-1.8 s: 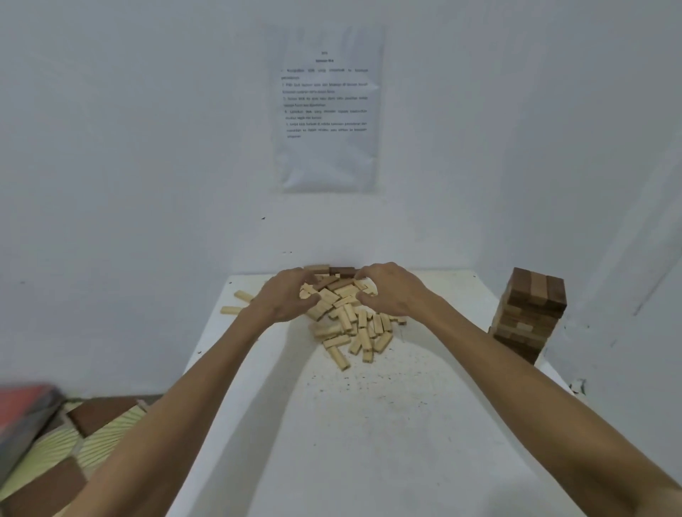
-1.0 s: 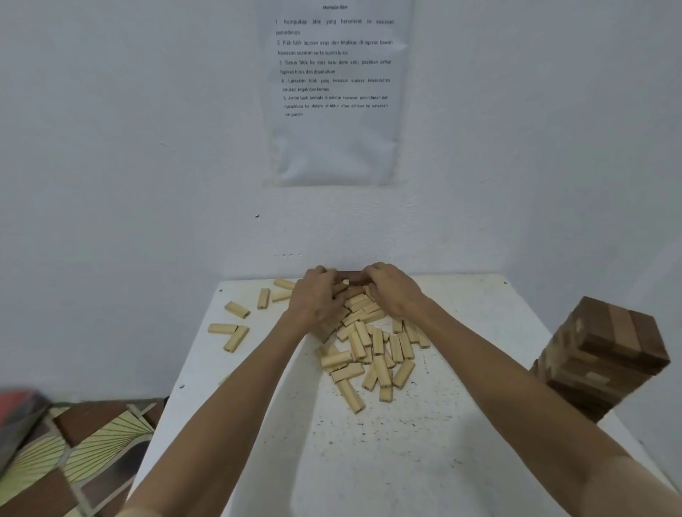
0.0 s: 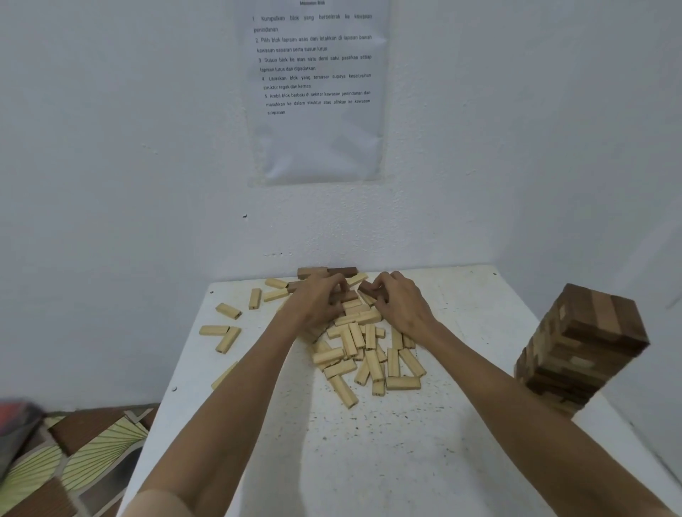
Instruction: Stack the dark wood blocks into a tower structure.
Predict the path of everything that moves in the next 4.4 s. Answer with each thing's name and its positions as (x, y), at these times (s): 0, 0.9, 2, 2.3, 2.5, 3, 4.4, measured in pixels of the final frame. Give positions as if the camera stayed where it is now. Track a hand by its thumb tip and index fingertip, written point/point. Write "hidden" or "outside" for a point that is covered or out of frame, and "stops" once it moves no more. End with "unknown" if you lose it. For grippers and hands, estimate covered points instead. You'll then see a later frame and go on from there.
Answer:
dark brown wood block: (371, 290) (371, 386) outside (342, 507) (338, 498) (338, 494) (338, 515)
pair of brown wood blocks: (343, 295) (318, 379) (325, 462) (324, 451) (328, 447) (330, 443) (333, 454)
left hand: (340, 307)/(342, 290) (312, 392)/(319, 377) (338, 499)/(324, 417) (336, 499)/(308, 409) (332, 490)/(315, 425) (328, 486)/(320, 422) (323, 496)/(317, 451)
right hand: (384, 296)/(378, 287) (384, 378)/(371, 369) (350, 494)/(343, 430) (349, 492)/(341, 410) (344, 490)/(338, 416) (345, 484)/(342, 422) (360, 485)/(350, 445)

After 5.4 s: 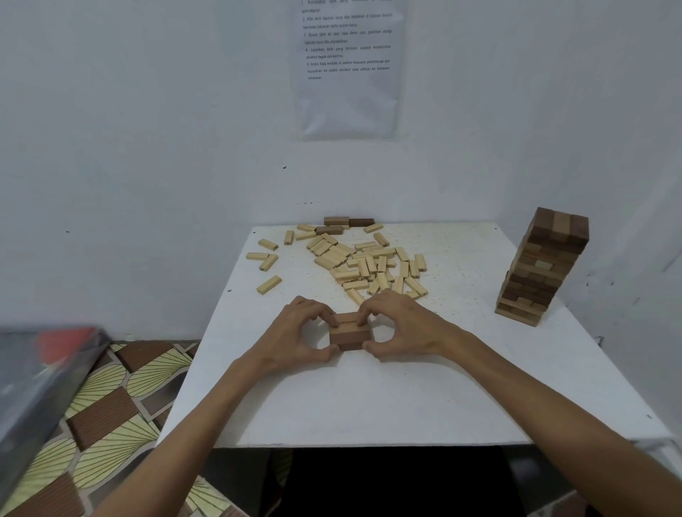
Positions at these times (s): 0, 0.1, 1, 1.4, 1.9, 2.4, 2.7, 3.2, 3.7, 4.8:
dark brown wood block: (351, 339) (350, 327) (464, 214) (529, 209) (554, 221) (558, 226) (559, 226) (557, 226) (557, 226) hidden
pair of brown wood blocks: (348, 323) (349, 312) (465, 200) (532, 195) (557, 208) (562, 212) (562, 212) (562, 212) (562, 212) hidden
left hand: (338, 350)/(336, 326) (337, 340)/(336, 316) (450, 216)/(453, 196) (514, 207)/(519, 190) (542, 218)/(547, 200) (547, 220)/(553, 203) (547, 219)/(549, 206) (546, 219)/(549, 200) (544, 221)/(547, 198) (485, 207)/(486, 188)
right hand: (365, 345)/(362, 324) (368, 335)/(364, 315) (484, 220)/(484, 198) (553, 216)/(552, 195) (577, 229)/(576, 209) (582, 232)/(583, 212) (582, 233)/(584, 213) (579, 232)/(585, 201) (583, 231)/(585, 201) (533, 191)/(531, 181)

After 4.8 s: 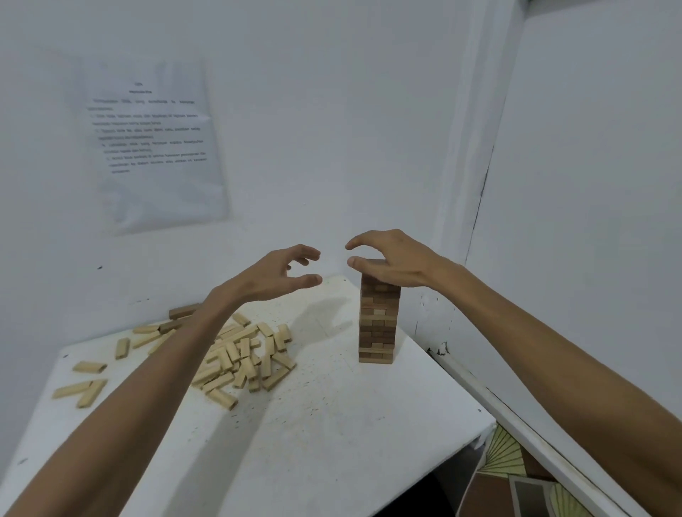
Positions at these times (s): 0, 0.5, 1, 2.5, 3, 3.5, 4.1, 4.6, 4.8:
dark brown wood block: (215, 304) (215, 304) (215, 304) (217, 309) (214, 306) (215, 356) (223, 460) (216, 465) (231, 450)
pair of brown wood blocks: (179, 318) (179, 318) (179, 318) (179, 316) (178, 313) (176, 363) (197, 449) (195, 458) (199, 471)
left hand: (321, 276)/(319, 256) (234, 313)/(234, 295) (189, 333)/(187, 317) (178, 322)/(172, 321) (180, 324)/(173, 316) (181, 376)/(176, 367) (196, 458)/(198, 445) (179, 463)/(193, 454) (180, 484)/(196, 456)
right hand: (351, 258)/(349, 247) (270, 295)/(267, 278) (230, 319)/(226, 305) (222, 308)/(224, 306) (222, 306)/(220, 305) (227, 355)/(223, 354) (240, 458)/(231, 452) (237, 457)/(223, 451) (243, 443)/(231, 428)

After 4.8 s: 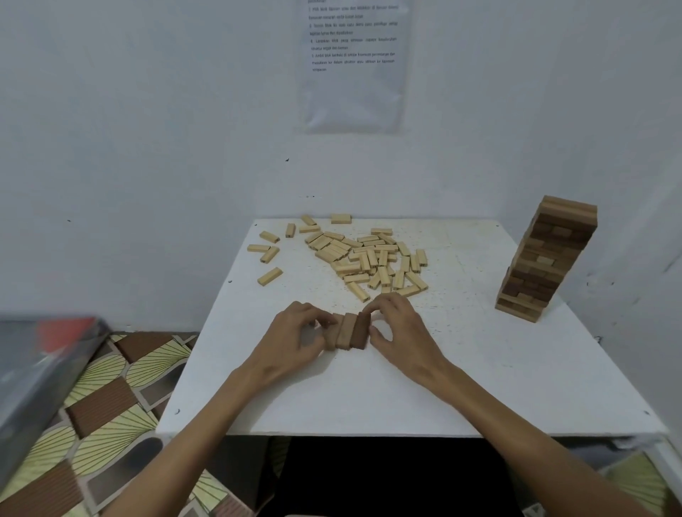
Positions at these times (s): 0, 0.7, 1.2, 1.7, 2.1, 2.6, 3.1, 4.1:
dark brown wood block: (361, 330) (364, 329) (362, 330) (363, 328) (387, 268) (455, 200) (548, 183) (595, 202)
pair of brown wood blocks: (340, 330) (344, 330) (342, 332) (343, 329) (365, 270) (431, 199) (520, 182) (564, 198)
left hand: (323, 335)/(335, 322) (346, 351)/(343, 301) (348, 350)/(344, 319) (348, 346)/(347, 317) (367, 285)/(369, 262) (431, 214)/(435, 194) (525, 192)/(525, 168) (566, 212)/(566, 183)
right hand: (371, 329)/(365, 314) (355, 351)/(356, 309) (355, 352)/(352, 320) (357, 345)/(354, 315) (379, 283)/(378, 256) (444, 211)/(447, 189) (534, 197)/(540, 168) (578, 213)/(586, 184)

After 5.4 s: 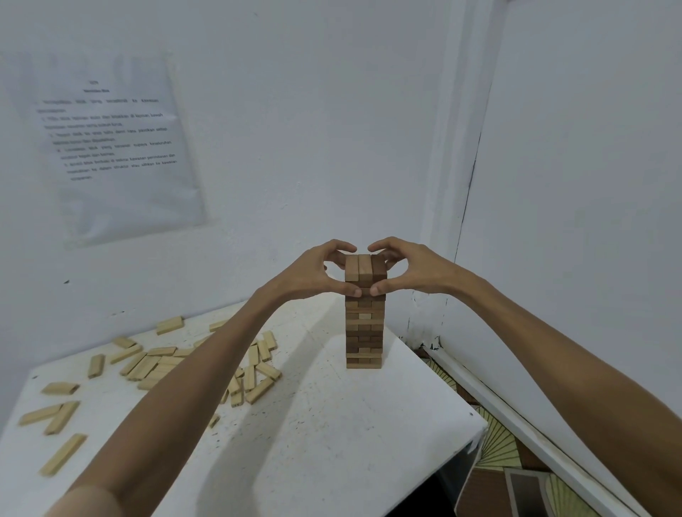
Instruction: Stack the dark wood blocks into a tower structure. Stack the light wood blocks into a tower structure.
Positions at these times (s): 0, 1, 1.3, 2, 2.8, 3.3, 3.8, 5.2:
light wood block: (259, 390) (259, 390) (259, 390) (259, 390) (259, 390) (259, 391) (262, 392) (252, 476)
pair of light wood blocks: hidden hidden hidden hidden hidden (224, 390) (223, 393) (250, 458)
left hand: (360, 290)/(355, 252) (363, 277)/(356, 244) (362, 278)/(355, 244) (320, 253)/(313, 247) (207, 379)/(207, 361) (235, 398)/(230, 380) (237, 395)/(233, 388) (245, 485)/(240, 434)
right hand: (373, 288)/(371, 250) (373, 284)/(373, 247) (372, 283)/(373, 248) (335, 253)/(336, 233) (242, 364)/(236, 341) (264, 394)/(264, 384) (268, 399)/(270, 388) (264, 475)/(255, 431)

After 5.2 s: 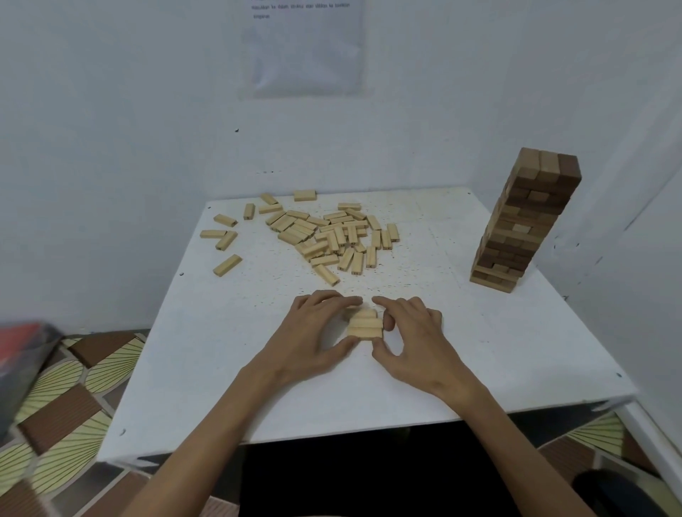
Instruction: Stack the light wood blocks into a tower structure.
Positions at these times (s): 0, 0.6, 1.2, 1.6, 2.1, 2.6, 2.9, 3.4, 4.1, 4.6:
light wood block: (364, 333) (365, 333) (366, 331) (365, 332) (365, 333) (368, 334) (393, 340) (466, 335) (486, 335) (486, 333)
pair of light wood blocks: (364, 319) (365, 317) (365, 317) (365, 317) (364, 317) (369, 319) (394, 324) (471, 321) (489, 320) (491, 319)
left hand: (357, 338)/(360, 297) (355, 335)/(360, 308) (358, 336)/(355, 316) (357, 336)/(352, 317) (353, 339)/(352, 299) (358, 341)/(359, 323) (384, 346)/(386, 319) (455, 337)/(461, 313) (477, 338)/(485, 292) (473, 332)/(487, 313)
right hand: (376, 336)/(372, 300) (370, 335)/(362, 306) (373, 335)/(364, 305) (372, 336)/(365, 305) (379, 339)/(374, 294) (383, 342)/(380, 325) (408, 348)/(405, 321) (479, 347)/(483, 309) (496, 343)/(507, 307) (500, 343)/(498, 313)

